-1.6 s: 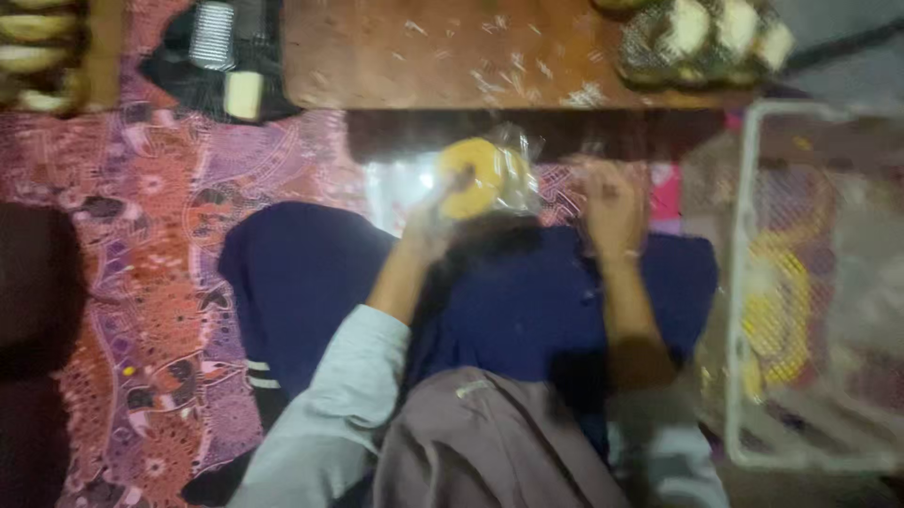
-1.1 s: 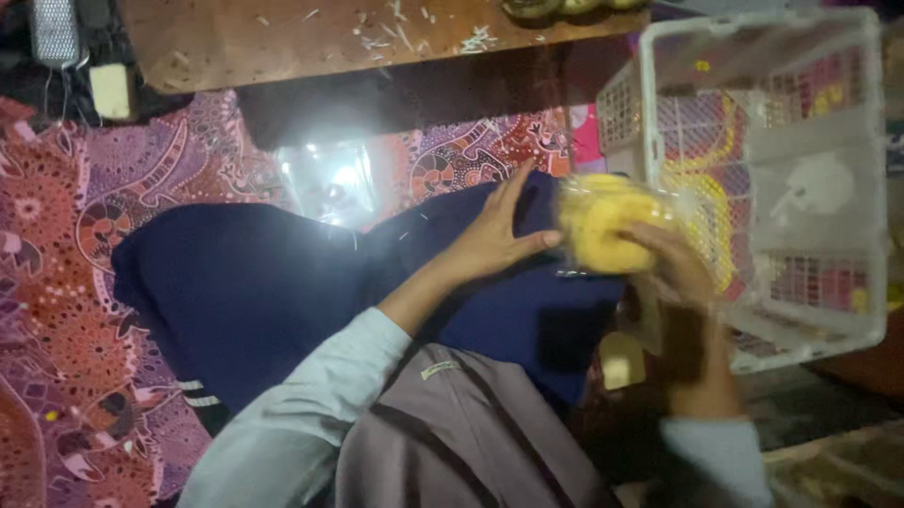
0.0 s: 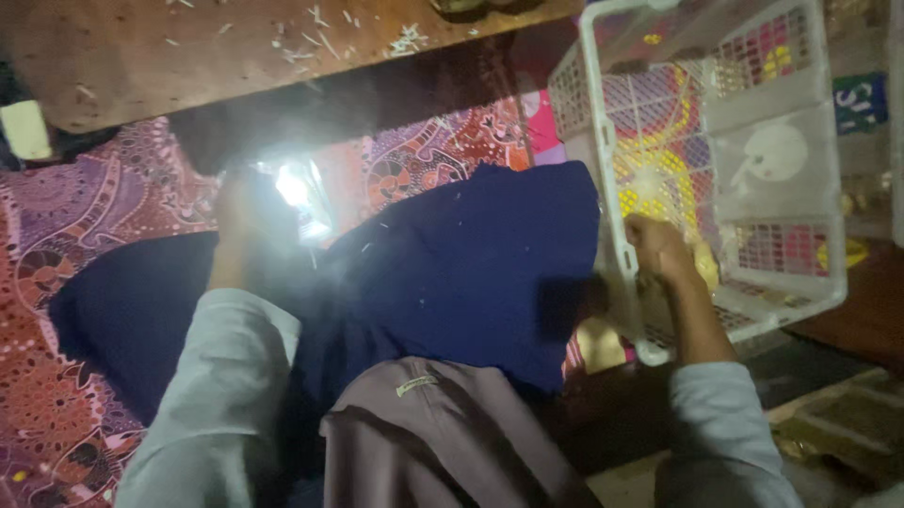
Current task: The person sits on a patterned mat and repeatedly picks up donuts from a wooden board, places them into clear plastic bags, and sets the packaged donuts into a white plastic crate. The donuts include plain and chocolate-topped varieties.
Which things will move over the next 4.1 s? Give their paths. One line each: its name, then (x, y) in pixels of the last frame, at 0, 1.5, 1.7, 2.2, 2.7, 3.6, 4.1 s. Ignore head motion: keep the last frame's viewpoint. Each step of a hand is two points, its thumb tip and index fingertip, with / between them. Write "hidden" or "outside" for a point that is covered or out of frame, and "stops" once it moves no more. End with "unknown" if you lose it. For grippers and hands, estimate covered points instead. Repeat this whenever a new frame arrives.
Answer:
stack of bagged donuts: (675, 257) (626, 277) (626, 277) hidden hidden hidden hidden
chocolate and cream topped donut: outside outside outside outside (252, 123) (187, 313) (153, 443)
clear plastic bag with red logo: hidden (350, 141) (347, 142) (293, 88) (278, 109) (215, 298) (176, 413)
left hand: (268, 183)/(258, 176) (290, 106)/(270, 62) (294, 77)/(290, 66) (234, 68)/(259, 58) (187, 96)/(194, 45) (195, 344)/(192, 328) (141, 387)/(153, 366)
right hand: (630, 236)/(635, 239) (330, 148)/(318, 101) (373, 229)/(355, 202) (435, 46)/outside (277, 165)/(289, 69) (233, 319)/(211, 278) (131, 420)/(71, 423)

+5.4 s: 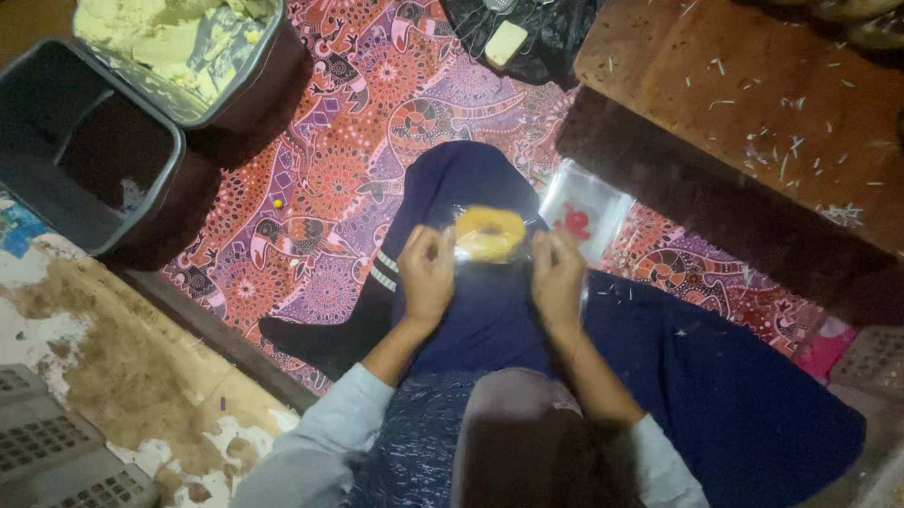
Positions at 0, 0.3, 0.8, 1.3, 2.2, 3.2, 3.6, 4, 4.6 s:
chocolate and cream topped donut: (489, 234) (556, 235) (622, 244) (649, 256) stops
chocolate and cream topped donut: outside outside outside outside outside (726, 175) (531, 248) (481, 281) (482, 283)
clear plastic bag with red logo: (490, 238) (554, 239) (621, 245) (649, 256) stops
clear plastic bag with red logo: hidden hidden (592, 215) (670, 188) (723, 142) (729, 192) (539, 242) (481, 276) (483, 280)
left hand: (455, 226)/(452, 244) (530, 233)/(531, 235) (582, 209)/(588, 196) (642, 144)/(640, 124) (681, 90)/(727, 97) (696, 274)/(712, 255) (519, 222)/(523, 215) (478, 236)/(484, 227) (439, 223)/(425, 196)
right hand: (542, 234)/(544, 246) (587, 238)/(586, 231) (637, 200)/(670, 198) (692, 189)/(703, 162) (883, 184)/outside (746, 194)/(777, 161) (563, 248)/(573, 232) (493, 255)/(484, 222) (512, 270)/(501, 245)

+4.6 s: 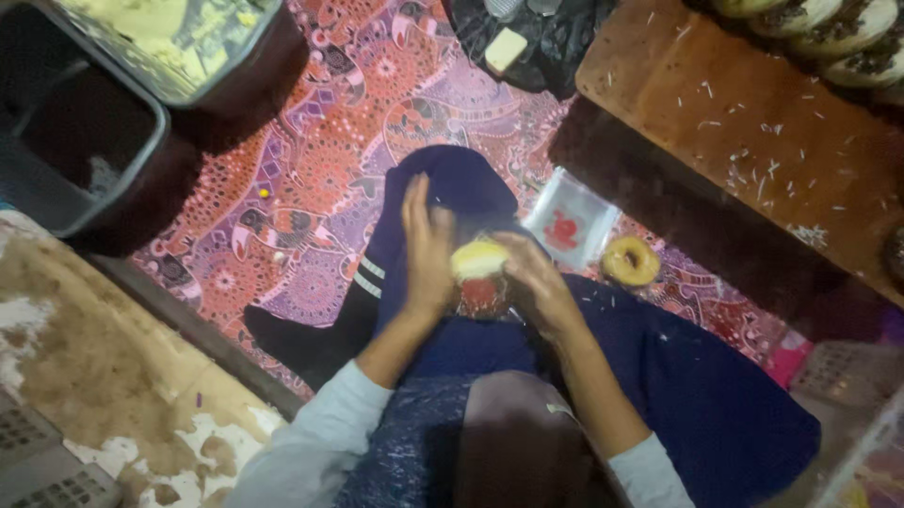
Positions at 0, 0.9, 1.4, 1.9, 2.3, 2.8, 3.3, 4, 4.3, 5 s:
chocolate and cream topped donut: (630, 261) (630, 261) (646, 253) (651, 251) (677, 266) (697, 280) (849, 437) outside outside outside
chocolate and cream topped donut: (480, 275) (505, 241) (656, 244) (668, 242) (695, 263) (714, 277) (882, 446) outside outside outside
clear plastic bag with red logo: (630, 261) (630, 261) (646, 253) (655, 255) (679, 271) (697, 284) (844, 436) outside outside outside
clear plastic bag with red logo: (482, 272) (514, 238) (669, 240) (711, 243) (751, 271) (748, 287) outside outside outside outside
clear plastic bag with red logo: hidden hidden hidden hidden hidden hidden hidden (579, 202) (600, 213) (741, 264)
left hand: (440, 211)/(426, 184) (484, 245)/(463, 261) (651, 240)/(610, 219) (641, 211)/(655, 225) (650, 225)/(669, 240) (659, 238)/(676, 246) (718, 312)/(706, 332) (580, 184)/(575, 180) (592, 197)/(602, 179) (755, 239)/(793, 180)
right hand: (511, 264)/(500, 238) (544, 256)/(536, 257) (677, 243)/(682, 244) (706, 264)/(702, 259) (716, 298)/(738, 280) (763, 322)/(783, 316) (795, 423)/(812, 389) outside outside (755, 270)/(759, 257)

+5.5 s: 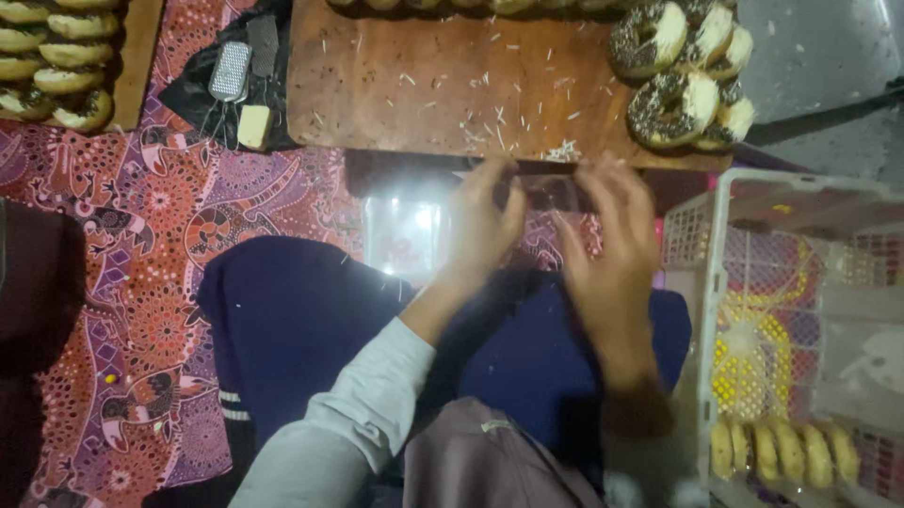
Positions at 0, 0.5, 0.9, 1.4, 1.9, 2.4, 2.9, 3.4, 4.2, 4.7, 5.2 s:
chocolate and cream topped donut: (672, 109) (672, 109) (665, 116) (554, 176) (498, 199) (288, 395) (275, 396) (273, 380) (270, 332) (324, 304) (459, 248)
clear plastic bag with red logo: (544, 205) (569, 197) (545, 146) (531, 164) (515, 205) (291, 382) (278, 388) (281, 372) (276, 332) (324, 304) (460, 248)
left hand: (518, 180)/(516, 167) (549, 135)/(549, 118) (510, 121)/(525, 117) (450, 122)/(487, 98) (532, 276)/(532, 254) (261, 357)/(274, 344) (261, 364)/(267, 351) (191, 349)/(236, 319) (240, 356)/(245, 361) (291, 334)/(295, 332) (401, 239)/(400, 230)
right hand: (561, 213)/(578, 174) (555, 217)/(554, 185) (657, 163)/(692, 82) (522, 205)/(582, 149) (532, 218)/(536, 162) (312, 362)/(319, 344) (288, 328)/(269, 296) (316, 352)/(308, 334) (319, 290)/(342, 310) (375, 272)/(375, 263) (456, 216)/(485, 194)

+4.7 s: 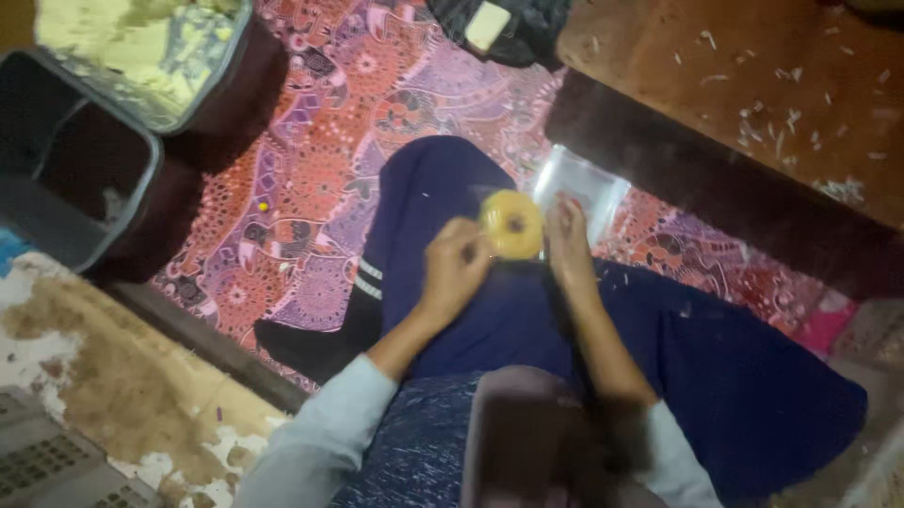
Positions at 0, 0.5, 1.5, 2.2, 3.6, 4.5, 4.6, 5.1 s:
chocolate and cream topped donut: (511, 226) (643, 233) (652, 245) stops
chocolate and cream topped donut: outside outside outside outside (458, 242) (484, 240) (487, 216) (478, 205)
clear plastic bag with red logo: (510, 226) (643, 233) (652, 245) stops
clear plastic bag with red logo: hidden (594, 207) (705, 111) (570, 27) (461, 230) (485, 237) (487, 216) (480, 208)
left hand: (483, 239)/(485, 240) (578, 195)/(582, 187) (665, 144)/(650, 66) (519, 5)/outside (449, 194)/(458, 185) (450, 202)/(466, 202) (446, 201)/(455, 205) (448, 223)/(448, 232)
right hand: (555, 217)/(555, 208) (657, 199)/(702, 190) (671, 122)/(712, 58) (686, 11)/outside (467, 215)/(464, 200) (526, 201)/(501, 206) (540, 186)/(531, 200) (548, 205)/(554, 199)

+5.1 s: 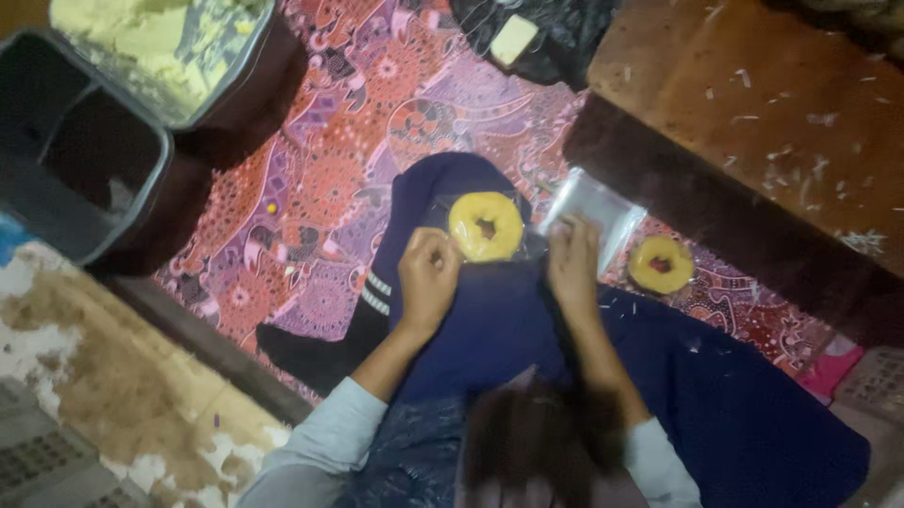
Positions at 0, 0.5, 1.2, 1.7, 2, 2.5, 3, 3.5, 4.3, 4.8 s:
chocolate and cream topped donut: (486, 227) (672, 263) (679, 278) stops
chocolate and cream topped donut: outside outside outside outside (785, 5) (689, 106) (662, 107) (508, 253) (491, 244) (497, 244)
clear plastic bag with red logo: (487, 230) (672, 264) (679, 278) stops
clear plastic bag with red logo: hidden (610, 233) (604, 198) (674, 127) (631, 71) (613, 62) (662, 116) (514, 243) (497, 245) (498, 241)
left hand: (455, 243)/(455, 253) (598, 211)/(613, 183) (576, 163)/(579, 114) (656, 97)/(669, 76) (581, 39)/(583, 27) (553, 36)/(588, 23) (671, 205)/(654, 176) (492, 222)/(502, 213) (478, 234)/(489, 219) (463, 211)/(475, 218)
right hand: (557, 231)/(561, 225) (716, 254)/(711, 260) (618, 199)/(628, 174) (645, 166)/(656, 122) (762, 46)/outside (655, 146)/(721, 77) (625, 143)/(707, 81) (533, 242)/(559, 226) (544, 268)/(550, 229) (547, 211)/(526, 216)

